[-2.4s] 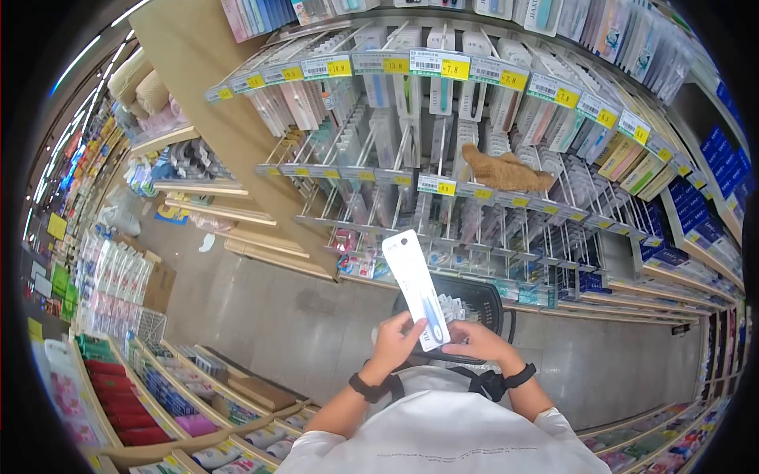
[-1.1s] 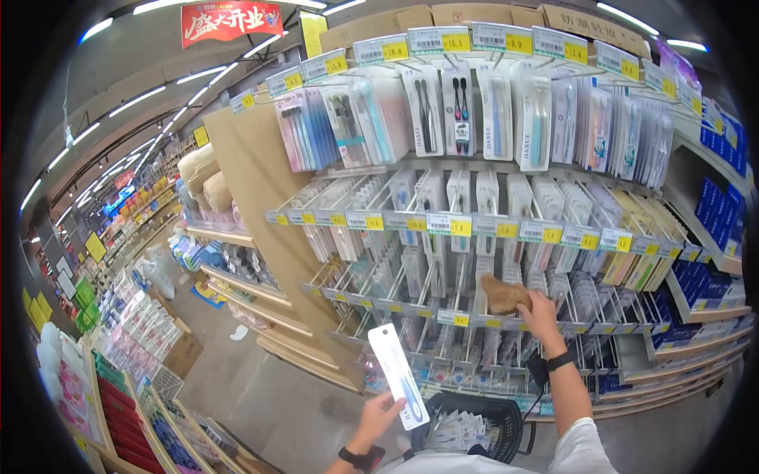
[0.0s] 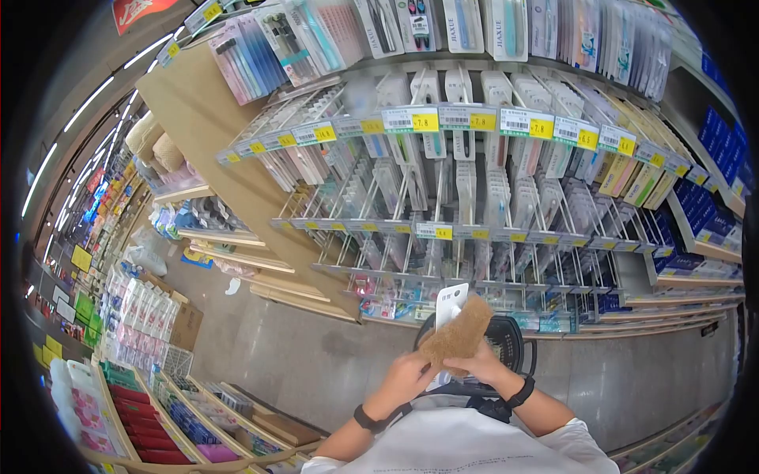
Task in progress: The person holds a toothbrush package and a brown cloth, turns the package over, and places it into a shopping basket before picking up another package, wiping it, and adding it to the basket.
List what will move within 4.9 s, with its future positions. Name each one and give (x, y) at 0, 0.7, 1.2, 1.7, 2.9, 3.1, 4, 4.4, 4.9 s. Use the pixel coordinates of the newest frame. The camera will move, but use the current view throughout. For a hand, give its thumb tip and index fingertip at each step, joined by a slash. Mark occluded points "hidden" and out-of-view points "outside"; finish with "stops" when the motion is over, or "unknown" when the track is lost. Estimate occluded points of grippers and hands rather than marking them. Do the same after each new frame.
white toothbrush package: (448, 318) (485, 317) (476, 287) (463, 289) (466, 276) (462, 283) (447, 307) (455, 317) (440, 301)
brown cloth: (459, 335) (505, 313) (481, 314) (486, 315) (485, 302) (485, 299) (474, 294) (483, 287) (455, 307)
left hand: (439, 366)/(433, 362) (451, 381)/(445, 380) (445, 360)/(437, 362) (433, 359)/(433, 364) (455, 360)/(451, 358) (447, 359)/(444, 357) (428, 356)/(429, 347) (430, 368)/(432, 354) (423, 358)/(418, 328)
right hand: (445, 361)/(448, 328) (488, 330)/(490, 311) (460, 340)/(463, 316) (469, 342)/(464, 316) (466, 322)/(467, 299) (470, 315)/(472, 296) (464, 312)/(473, 289) (485, 289)/(478, 280) (449, 324)/(456, 301)

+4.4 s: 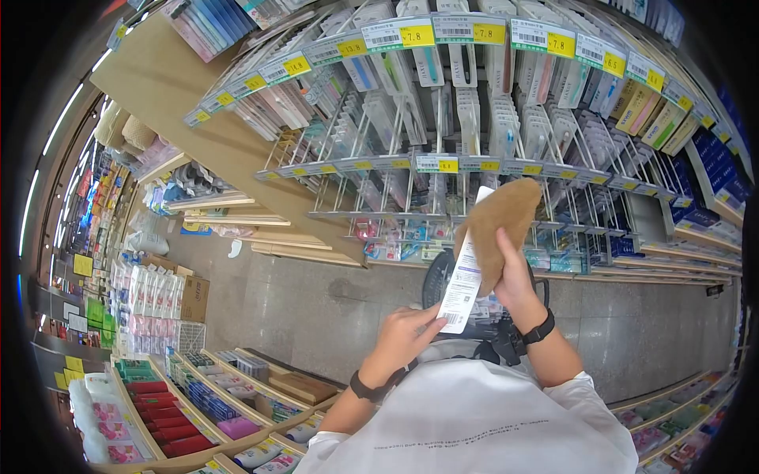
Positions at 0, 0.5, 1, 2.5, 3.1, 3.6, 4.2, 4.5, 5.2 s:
white toothbrush package: (467, 263) (449, 245) (449, 299) (230, 328) (205, 320) (215, 374) (282, 446) (273, 458) (237, 428)
brown cloth: (498, 228) (467, 251) (527, 219) (212, 283) (182, 291) (189, 360) (209, 429) (244, 449) (220, 422)
left hand: (442, 323)/(443, 306) (434, 312)/(426, 278) (419, 329)/(424, 306) (228, 346)/(236, 345) (204, 337)/(214, 338) (219, 386)/(233, 387) (303, 455)/(307, 439) (288, 456)/(288, 457) (252, 416)/(254, 421)
right hand: (501, 231)/(492, 220) (461, 272)/(467, 244) (520, 233)/(512, 215) (212, 298)/(214, 276) (188, 298)/(182, 288) (196, 358)/(193, 360) (204, 430)/(206, 430) (239, 447)/(251, 452) (223, 426)/(225, 429)

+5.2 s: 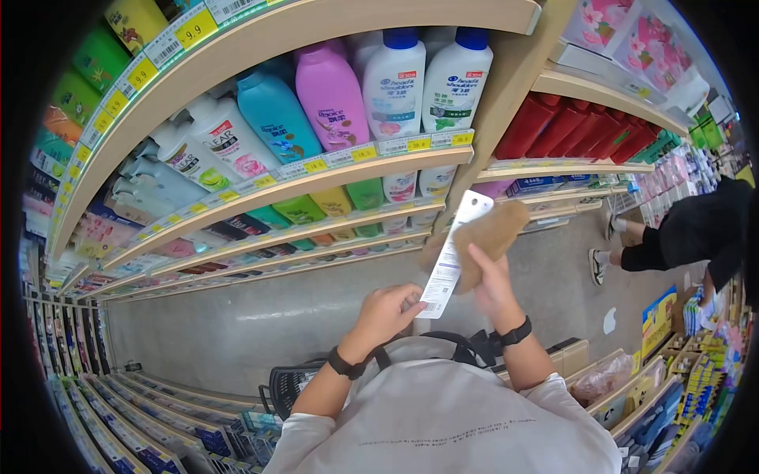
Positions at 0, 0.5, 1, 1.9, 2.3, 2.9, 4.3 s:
white toothbrush package: (449, 256) (495, 258) (490, 237) (509, 380) (483, 461) outside outside
brown cloth: (485, 242) (517, 277) (488, 292) (479, 409) outside outside outside
left hand: (424, 305)/(422, 295) (456, 308)/(454, 299) (448, 274)/(450, 265) (452, 386)/(477, 387) (437, 458)/(447, 459) outside (434, 458)/(434, 454)
right hand: (471, 247)/(475, 228) (495, 293)/(502, 267) (466, 304)/(479, 283) (456, 400)/(489, 395) (435, 468)/(457, 472) outside outside

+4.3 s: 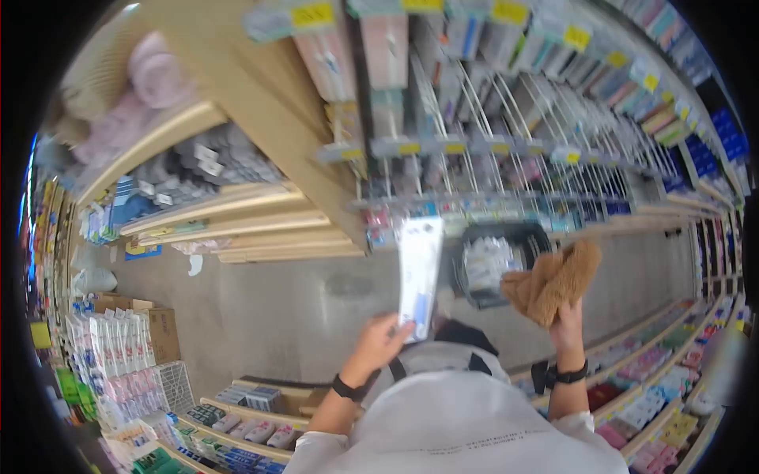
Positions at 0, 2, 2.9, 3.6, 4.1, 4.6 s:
white toothbrush package: (419, 277) (589, 297) (540, 228) (472, 295) (472, 323) (498, 308)
brown cloth: (551, 282) (603, 250) (550, 282) (518, 313) (525, 329) (577, 268)
left hand: (413, 325)/(411, 322) (539, 357)/(556, 330) (542, 332)/(534, 311) (503, 324)/(493, 287) (510, 352)/(488, 300) (505, 328)/(487, 291)
right hand: (561, 301)/(561, 273) (610, 249)/(590, 236) (535, 329)/(522, 293) (519, 336)/(519, 289) (521, 351)/(529, 302) (566, 299)/(564, 260)

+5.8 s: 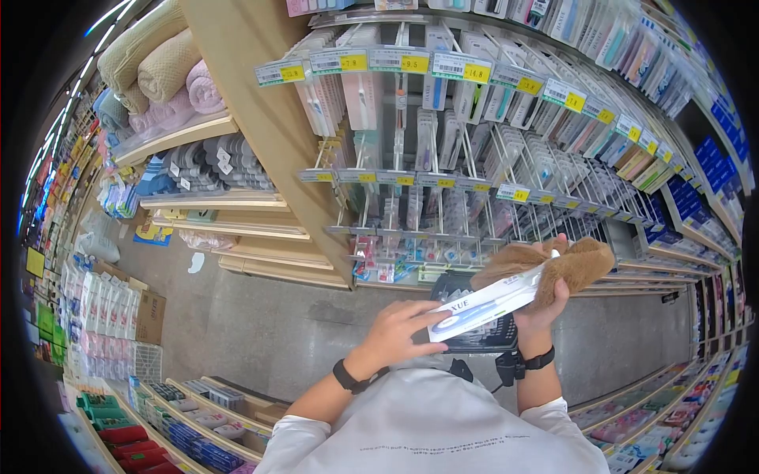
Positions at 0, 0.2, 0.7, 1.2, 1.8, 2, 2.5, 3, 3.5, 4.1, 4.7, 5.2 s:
white toothbrush package: (489, 303) (496, 312) (488, 322) (466, 245) (401, 292) (398, 302) (406, 307) (411, 307) (422, 319) (415, 317) (409, 314) (422, 285)
brown cloth: (553, 267) (554, 268) (541, 267) (476, 302) (437, 320) (436, 326) (440, 328) (451, 326) (432, 337) (432, 347) (454, 339) (468, 328)
left hand: (442, 344)/(448, 315) (438, 354)/(450, 334) (440, 366)/(450, 337) (445, 339)/(437, 318) (388, 307)/(367, 274) (398, 313)/(384, 271) (399, 311)/(396, 287) (401, 310)/(395, 297) (423, 324)/(423, 315) (411, 328)/(422, 321) (392, 312)/(387, 303) (391, 292)/(397, 279)
right hand: (561, 283)/(559, 237) (572, 276)/(561, 235) (560, 268)/(548, 233) (443, 346)/(445, 276) (437, 342)/(444, 291) (437, 342)/(442, 297) (442, 342)/(446, 300) (455, 329)/(465, 302) (442, 334)/(445, 312) (438, 348)/(441, 323) (454, 346)/(457, 318) (462, 342)/(464, 310)

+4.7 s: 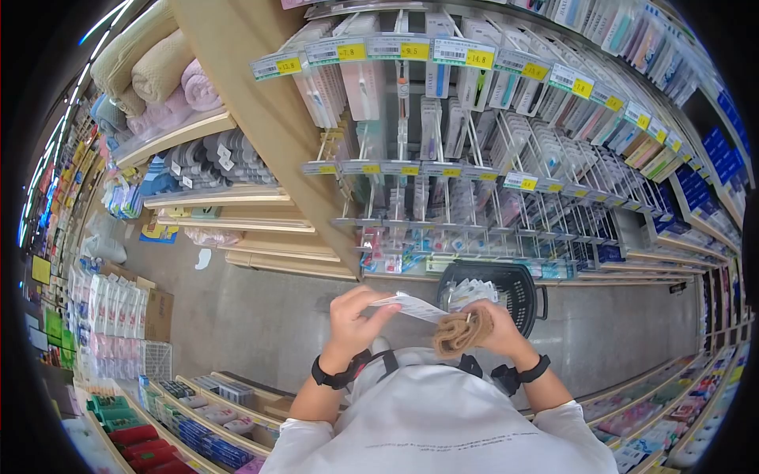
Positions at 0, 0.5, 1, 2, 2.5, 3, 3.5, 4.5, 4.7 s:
white toothbrush package: (415, 308) (429, 277) (431, 264) (437, 266) (443, 277) (450, 299) (428, 273) (439, 296) (438, 299)
brown cloth: (461, 332) (476, 321) (465, 313) (458, 292) (464, 293) (504, 257) (458, 294) (501, 255) (506, 248)
left hand: (398, 307)/(393, 298) (397, 286)/(403, 272) (432, 308)/(435, 295) (433, 296)/(427, 268) (432, 301)/(436, 280) (438, 317)/(446, 297) (424, 295)/(423, 271) (431, 314)/(432, 292) (429, 319)/(432, 297)
right hand: (462, 339)/(465, 311) (470, 335)/(471, 302) (457, 330)/(455, 293) (454, 302)/(452, 275) (454, 302)/(457, 279) (498, 261)/(520, 238) (446, 306)/(459, 267) (489, 256)/(542, 227) (490, 250)/(543, 227)

